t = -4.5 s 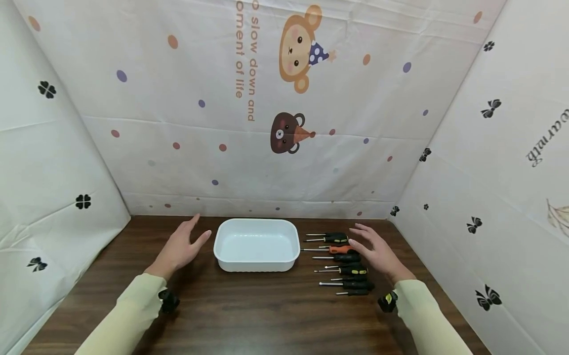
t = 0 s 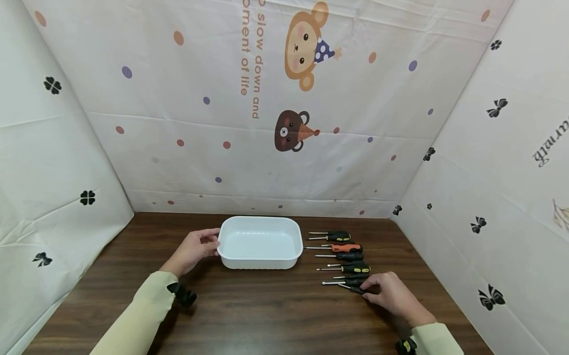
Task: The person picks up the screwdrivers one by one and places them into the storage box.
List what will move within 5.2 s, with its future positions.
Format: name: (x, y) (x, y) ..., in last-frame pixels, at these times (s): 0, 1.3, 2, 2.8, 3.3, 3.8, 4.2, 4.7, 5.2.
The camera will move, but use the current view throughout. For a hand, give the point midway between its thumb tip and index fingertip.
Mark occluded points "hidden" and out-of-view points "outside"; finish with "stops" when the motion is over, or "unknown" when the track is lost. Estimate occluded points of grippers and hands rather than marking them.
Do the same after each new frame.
small black screwdriver: (355, 289) (347, 276) (333, 256) (318, 247) (307, 239) (295, 232) (289, 229) (279, 227) (272, 224)
right hand: (365, 298) (358, 280) (346, 259) (328, 248) (317, 241) (305, 235) (298, 232) (288, 228) (280, 226)

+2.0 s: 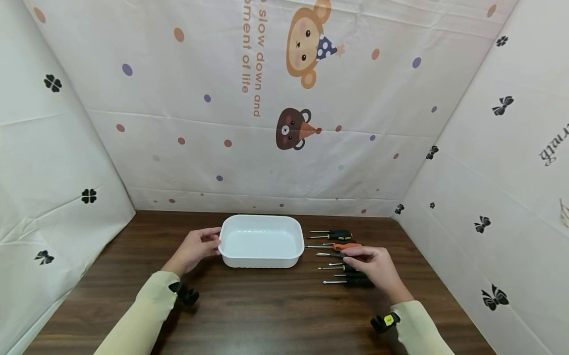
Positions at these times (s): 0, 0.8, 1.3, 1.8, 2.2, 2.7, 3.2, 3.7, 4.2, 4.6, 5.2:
small black screwdriver: (334, 255) (319, 246) (308, 237) (296, 231) (290, 228) (280, 225) (273, 223) (268, 227) (265, 228) stops
right hand: (347, 258) (329, 247) (318, 240) (307, 234) (299, 230) (289, 227) (282, 225) (276, 228) (272, 228) stops

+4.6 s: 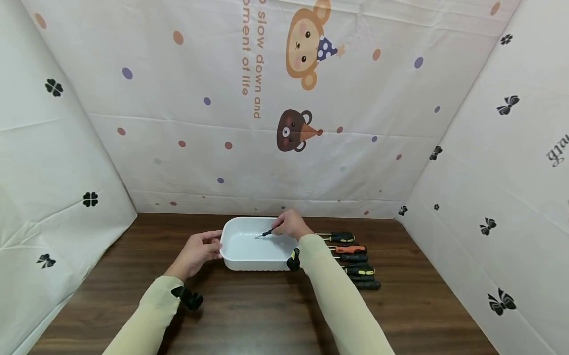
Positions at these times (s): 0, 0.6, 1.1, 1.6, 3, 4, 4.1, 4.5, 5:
right hand: (273, 234) (274, 234) (274, 232) (275, 236) (277, 240) (285, 227) (287, 228) (298, 229) (316, 237)

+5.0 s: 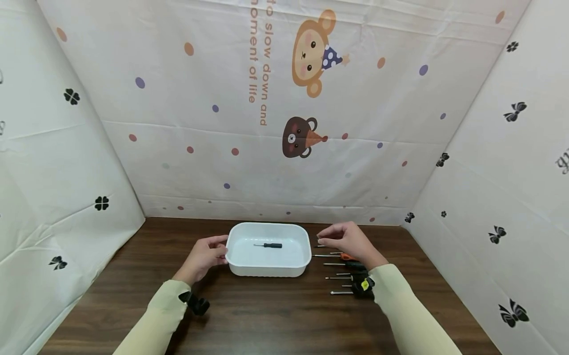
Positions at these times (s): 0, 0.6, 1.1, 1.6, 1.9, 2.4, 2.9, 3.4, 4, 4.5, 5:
right hand: (321, 242) (339, 257) (347, 267) (358, 277) (366, 280) (372, 285) (377, 289) (377, 292) (377, 300) (378, 303) (375, 298)

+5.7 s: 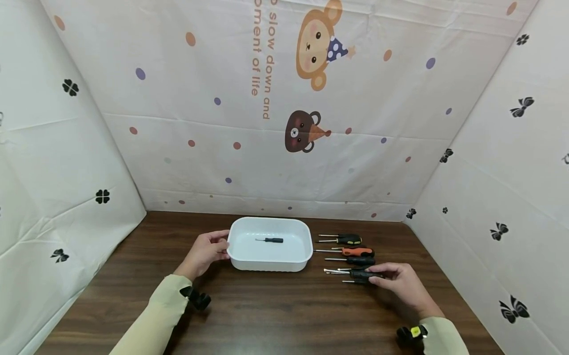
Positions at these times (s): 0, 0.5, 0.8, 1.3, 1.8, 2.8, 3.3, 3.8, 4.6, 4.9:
long black screwdriver: (354, 274) (347, 262) (343, 256) (333, 249) (323, 247) (304, 241) (292, 238) (283, 236) (275, 237) (273, 237)
right hand: (372, 277) (365, 266) (360, 260) (349, 251) (337, 249) (317, 244) (306, 241) (296, 239) (284, 239) (282, 239)

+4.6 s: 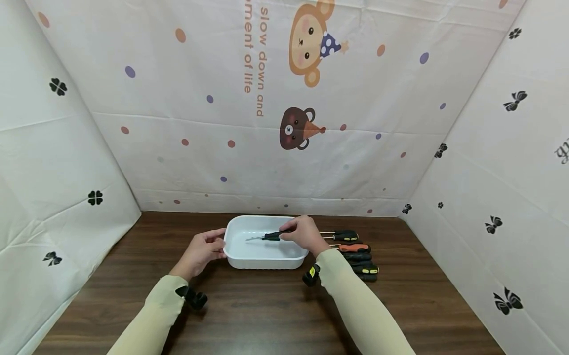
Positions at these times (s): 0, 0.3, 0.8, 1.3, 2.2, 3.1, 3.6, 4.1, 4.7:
right hand: (280, 236) (278, 237) (278, 241) (280, 244) (281, 245) (281, 245) (280, 241) (289, 235) (309, 238)

